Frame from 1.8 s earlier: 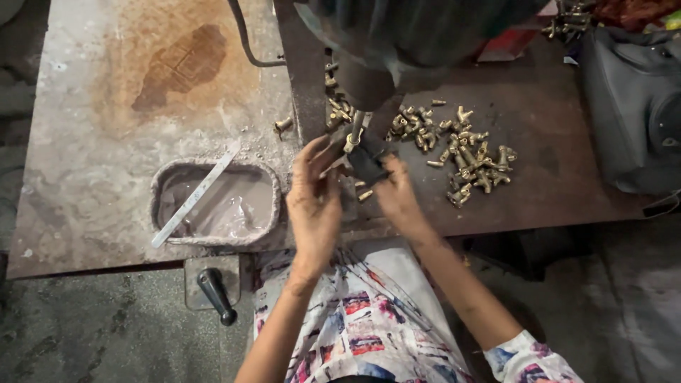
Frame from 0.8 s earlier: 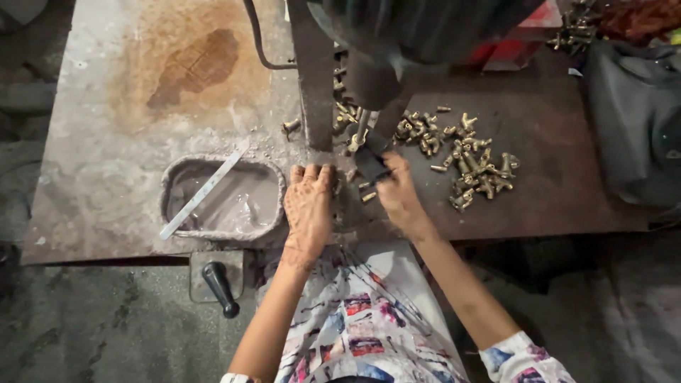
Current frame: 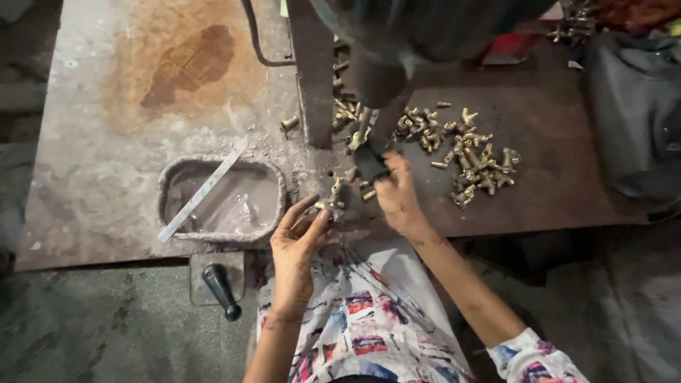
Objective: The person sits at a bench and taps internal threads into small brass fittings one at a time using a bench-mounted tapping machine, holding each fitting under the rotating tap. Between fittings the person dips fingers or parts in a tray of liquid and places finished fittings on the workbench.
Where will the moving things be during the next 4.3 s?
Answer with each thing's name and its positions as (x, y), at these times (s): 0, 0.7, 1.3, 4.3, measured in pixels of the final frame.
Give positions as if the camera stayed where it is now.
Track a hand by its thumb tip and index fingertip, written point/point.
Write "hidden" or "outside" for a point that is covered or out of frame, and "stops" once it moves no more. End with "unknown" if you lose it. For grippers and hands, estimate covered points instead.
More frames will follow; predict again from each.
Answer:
brass Y-shaped fitting: (356, 139) (367, 159) hidden hidden
brass Y-shaped fitting: (336, 194) (336, 194) (336, 194) (326, 165)
left hand: (325, 217)/(317, 197) (330, 178)/(335, 158) (326, 216)/(323, 196) unknown
right hand: (376, 180)/(378, 158) (387, 187)/(375, 167) (518, 104)/(514, 67) (371, 198)/(359, 188)

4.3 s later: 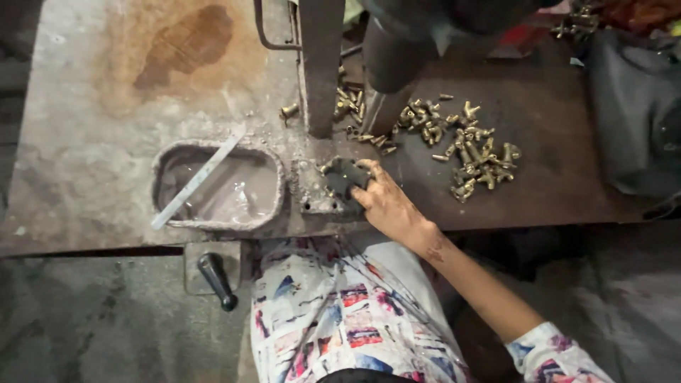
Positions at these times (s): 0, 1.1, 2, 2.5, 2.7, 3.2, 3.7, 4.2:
brass Y-shaped fitting: (328, 167) (346, 137) (347, 140) (356, 133) (362, 129) (357, 127) (354, 137) (376, 129)
brass Y-shaped fitting: hidden hidden hidden (395, 226) (397, 191) (370, 189) (344, 187) (344, 187)
right hand: (369, 201)/(358, 190) (374, 170)/(391, 145) (368, 163)/(376, 145) (388, 151)/(366, 133) (387, 145)/(368, 132) (395, 146)/(373, 122) (376, 174)/(377, 145) (392, 171)/(391, 145)

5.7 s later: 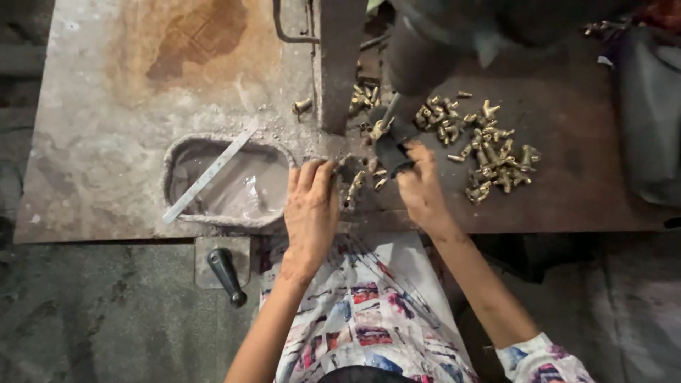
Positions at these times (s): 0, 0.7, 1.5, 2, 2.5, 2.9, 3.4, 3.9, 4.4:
brass Y-shaped fitting: (379, 129) (366, 131) (374, 128) (436, 168) hidden hidden hidden hidden hidden
brass Y-shaped fitting: (355, 188) (355, 188) (355, 188) (355, 188) (352, 197) (379, 139) (364, 127) (362, 130) (405, 121)
left hand: (335, 182)/(332, 165) (334, 200)/(330, 183) (364, 147)/(346, 106) (339, 172)/(336, 146) (338, 192)/(336, 173) (375, 155)/(372, 126) (406, 209)/(414, 191) (435, 162)/(432, 152) (375, 207)/(387, 184)
right hand: (396, 181)/(400, 161) (388, 172)/(387, 154) (386, 162)/(385, 135) (478, 179)/(455, 160) (384, 199)/(366, 184) (386, 175)/(382, 152) (383, 167)/(382, 141) (376, 170)/(373, 140) (407, 139)/(379, 118)

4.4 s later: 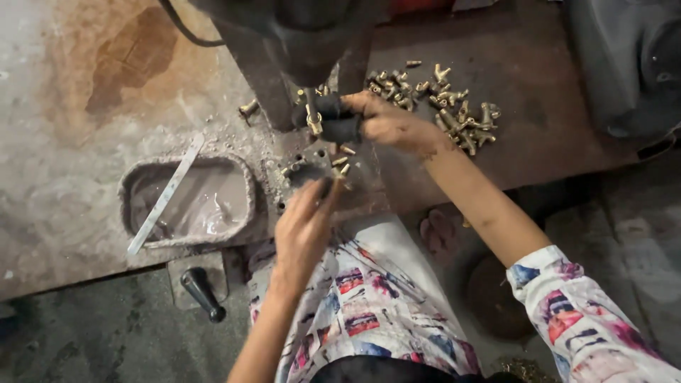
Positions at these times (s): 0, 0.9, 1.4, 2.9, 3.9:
brass Y-shaped fitting: (314, 120) (319, 123) (311, 124) (263, 140) (312, 127)
brass Y-shaped fitting: (339, 177) (337, 180) (306, 188) stops
left hand: (329, 207)/(333, 181) (333, 204)/(338, 183) (359, 173)/(362, 159) (231, 219)/(236, 209) (309, 218)/(303, 205)
right hand: (344, 134)/(317, 119) (357, 139)/(321, 121) (347, 139)/(325, 117) (327, 154)/(313, 129) (360, 164)/(353, 143)

